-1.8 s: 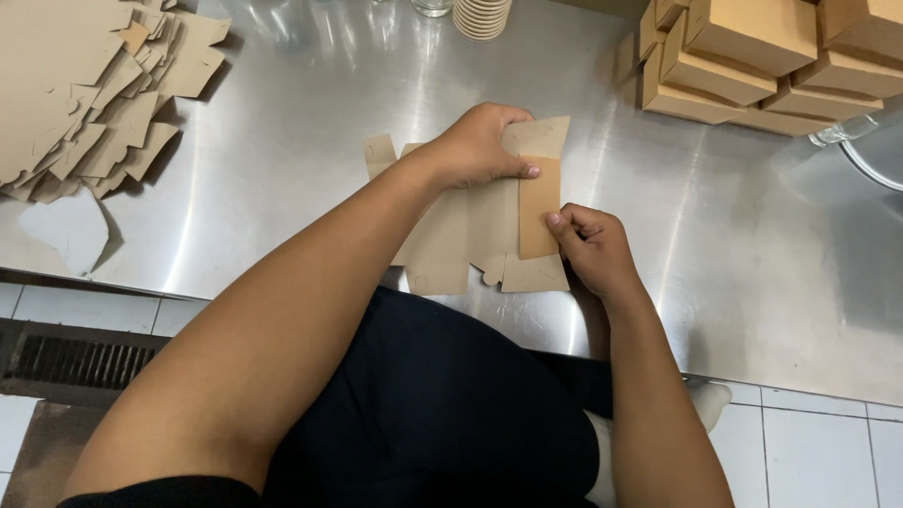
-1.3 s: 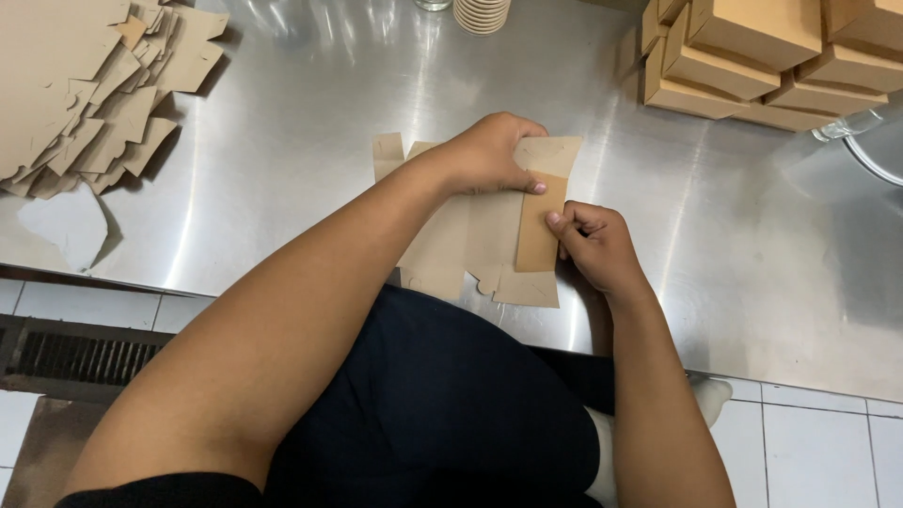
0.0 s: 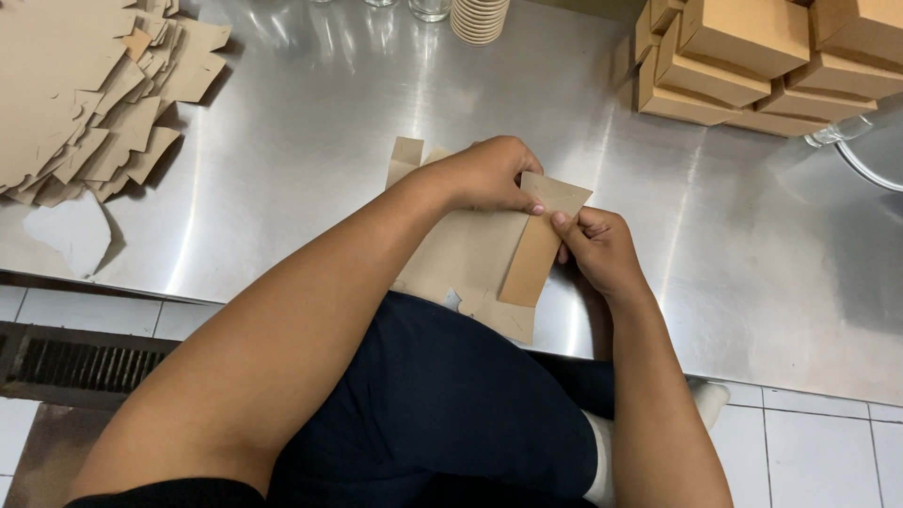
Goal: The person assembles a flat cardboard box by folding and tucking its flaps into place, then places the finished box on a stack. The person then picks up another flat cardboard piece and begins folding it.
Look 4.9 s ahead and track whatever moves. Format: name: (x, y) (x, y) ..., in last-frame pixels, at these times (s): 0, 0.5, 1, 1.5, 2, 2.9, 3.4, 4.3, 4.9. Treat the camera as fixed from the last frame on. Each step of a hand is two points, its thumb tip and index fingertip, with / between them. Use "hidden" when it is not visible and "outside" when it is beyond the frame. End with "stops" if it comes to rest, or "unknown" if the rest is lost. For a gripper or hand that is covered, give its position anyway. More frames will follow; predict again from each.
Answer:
brown cardboard box blank: (487, 247) (481, 231) (477, 204) (487, 216) (487, 226) (488, 243) (490, 245) (489, 254) (490, 246)
left hand: (538, 213)/(541, 191) (537, 196)/(538, 181) (519, 153)/(517, 139) (532, 173)/(532, 159) (540, 184)/(542, 167) (540, 213)/(543, 199) (540, 211)/(542, 202) (550, 219)/(542, 222) (545, 204)/(535, 208)
right hand: (556, 215)/(558, 247) (537, 217)/(544, 244) (535, 227)/(545, 251) (534, 223)/(548, 245) (555, 211)/(561, 251) (542, 218)/(552, 237) (564, 204)/(560, 245) (550, 215)/(545, 217) (559, 204)/(560, 220)

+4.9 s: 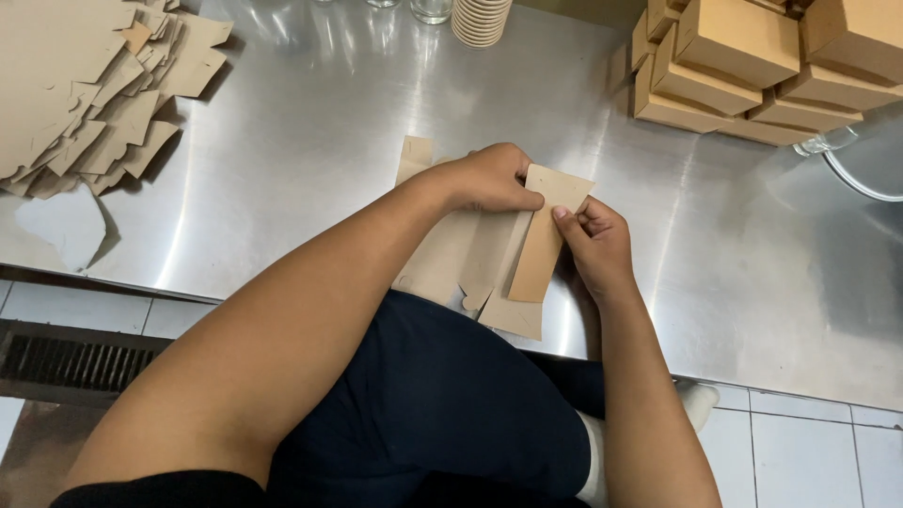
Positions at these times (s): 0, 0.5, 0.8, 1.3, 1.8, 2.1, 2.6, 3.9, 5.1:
brown cardboard box blank: (487, 246) (490, 244) (493, 239) (508, 183) (526, 235) (525, 236) (526, 229) (532, 224) (501, 199)
left hand: (542, 205)/(532, 209) (540, 200)/(545, 205) (544, 197)/(550, 198) (506, 108)/(511, 111) (502, 163)/(544, 111) (530, 161)/(536, 152) (527, 136)/(523, 140) (505, 169)/(509, 141) (457, 128)/(509, 126)
right hand: (555, 205)/(557, 221) (564, 207)/(569, 232) (582, 193)/(572, 232) (613, 188)/(602, 181) (597, 198)/(596, 192) (594, 201)/(596, 188) (606, 189)/(607, 184) (612, 187)/(593, 198) (584, 205)/(615, 166)

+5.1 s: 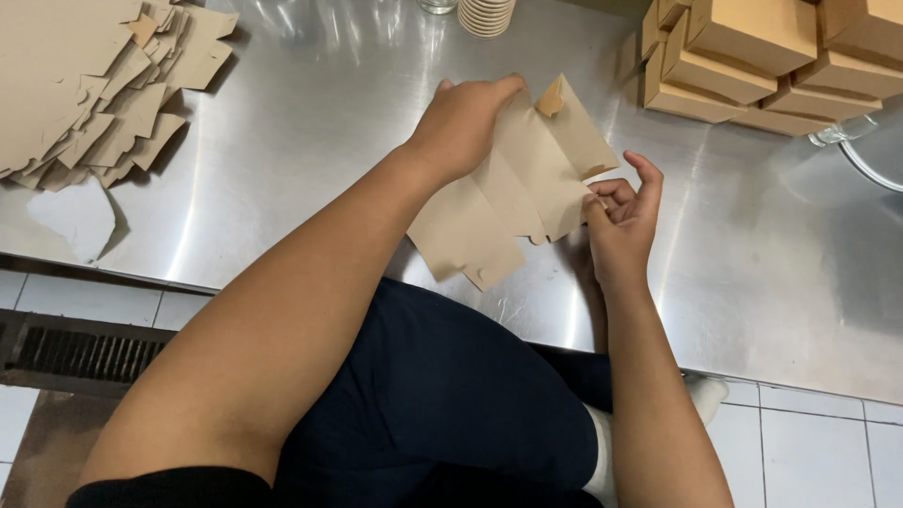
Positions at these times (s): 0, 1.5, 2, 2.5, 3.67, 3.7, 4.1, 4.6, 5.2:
brown cardboard box blank: (508, 190) (458, 137) (465, 144) (474, 136) (474, 150) (474, 150) (466, 145) (467, 150) (477, 182)
left hand: (463, 119)/(517, 116) (505, 179)/(504, 173) (549, 187)/(553, 191) (549, 185)/(559, 190) (558, 194)/(565, 194) (558, 196)/(565, 194) (539, 211)/(536, 205) (529, 233)/(529, 231) (535, 287)/(523, 266)
right hand: (592, 197)/(624, 158) (558, 201)/(556, 203) (556, 201)/(554, 200) (561, 201)/(561, 203) (571, 200)/(569, 200) (570, 200)/(568, 201) (555, 209)/(554, 207) (605, 188)/(602, 178) (580, 202)/(582, 199)

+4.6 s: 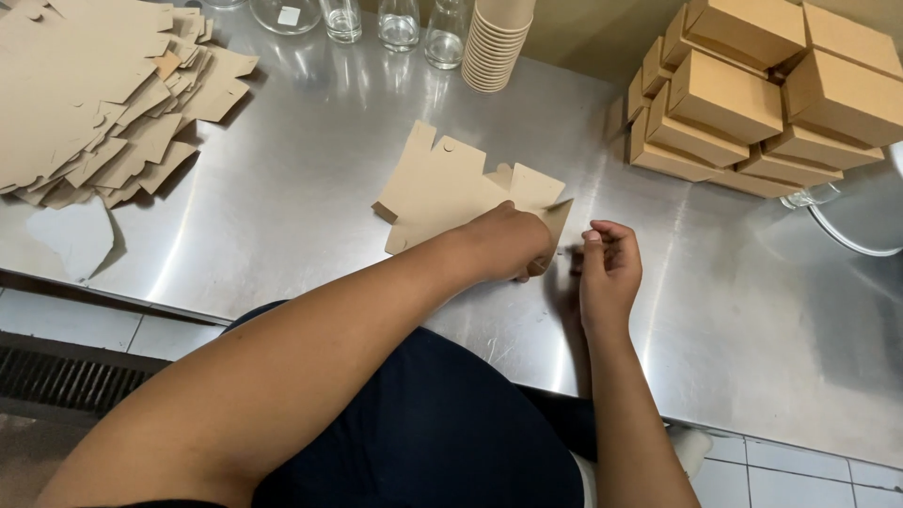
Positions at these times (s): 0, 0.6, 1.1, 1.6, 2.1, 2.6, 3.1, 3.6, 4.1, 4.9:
brown cardboard box blank: (466, 193) (474, 224) (502, 242) (505, 178) (524, 182) (541, 184) (544, 189) (557, 184) (553, 189) (555, 197)
left hand: (522, 276)/(523, 274) (527, 328)/(515, 307) (547, 180)/(526, 218) (555, 221)/(533, 181) (524, 214)/(535, 184) (534, 231)/(536, 203) (532, 234)/(541, 207) (532, 227)/(541, 217) (539, 239)/(545, 231) (506, 243)/(511, 239)
right hand: (595, 237)/(593, 227) (571, 249)/(574, 246) (598, 243)/(603, 248) (532, 255)/(537, 259) (534, 251)/(553, 234) (544, 248)/(543, 245) (537, 249)/(540, 255) (545, 242)/(543, 242) stops

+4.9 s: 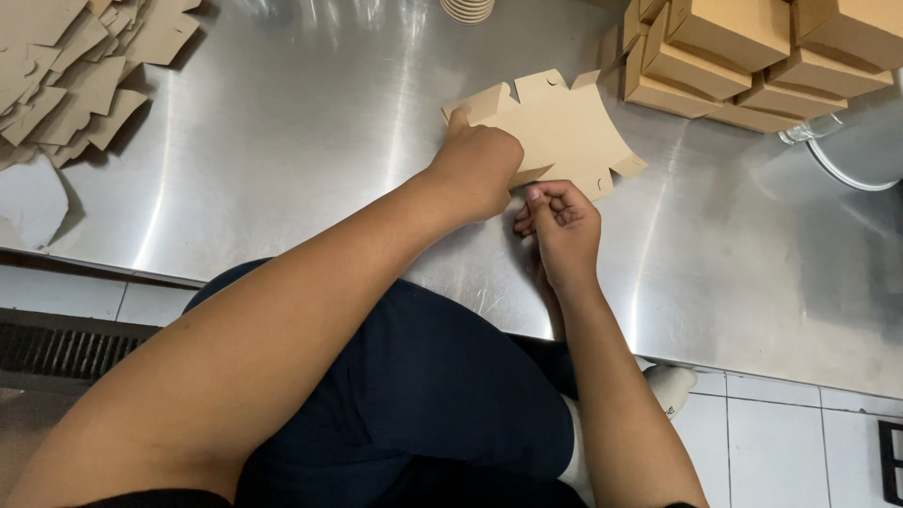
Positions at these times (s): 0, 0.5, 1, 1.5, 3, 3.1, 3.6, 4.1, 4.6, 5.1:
brown cardboard box blank: (543, 135) (535, 140) (541, 143) (546, 144) (552, 158) (553, 158) (548, 147) stops
left hand: (492, 188)/(497, 184) (460, 172)/(475, 167) (476, 174)/(488, 170) (482, 163)/(470, 160) (526, 176)/(518, 193) (528, 176)/(516, 192) (527, 170)/(519, 182) (526, 187)/(518, 193) (517, 172)/(509, 192) (524, 185)/(522, 190)
right hand: (532, 191)/(527, 193) (547, 206)/(543, 202) (551, 203)/(546, 196) (548, 194)/(546, 189) (529, 196)/(533, 202) (530, 193)/(534, 198) (544, 190)/(542, 192) stops

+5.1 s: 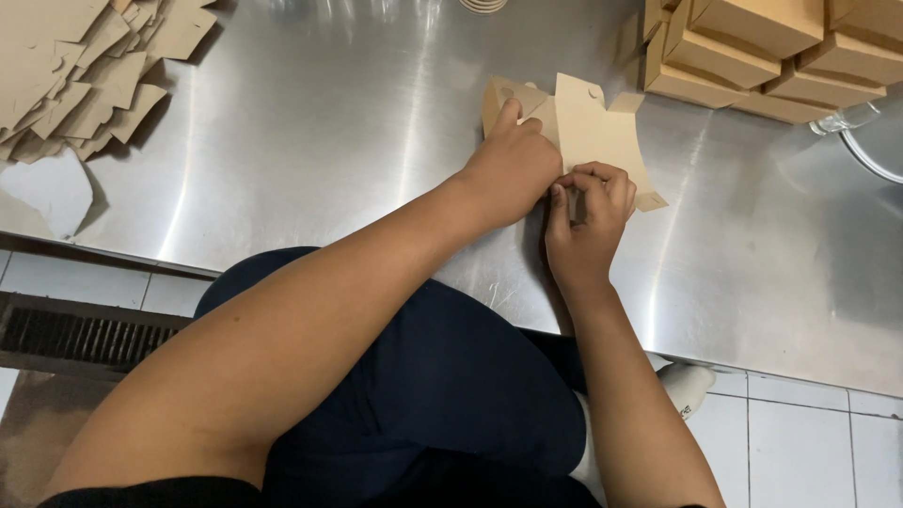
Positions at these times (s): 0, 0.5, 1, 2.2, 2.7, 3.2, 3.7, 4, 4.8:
brown cardboard box blank: (567, 138) (553, 182) (530, 201) (486, 186) (484, 170) (487, 165) (487, 161) (490, 161) (495, 144)
left hand: (537, 177)/(535, 182) (490, 177)/(497, 188) (490, 164)/(491, 171) (534, 165)/(545, 163) (538, 168)/(548, 163) (535, 170)/(546, 164) (532, 163)/(541, 161) (536, 161)/(544, 159) (533, 189)/(526, 194)
right hand: (561, 182)/(560, 188) (632, 178)/(629, 180) (606, 181)/(604, 164) (535, 197)/(546, 185) (542, 192)/(545, 200) (542, 190)/(547, 198) (550, 187)/(550, 189) (551, 187)/(550, 190) (559, 187)/(554, 189)

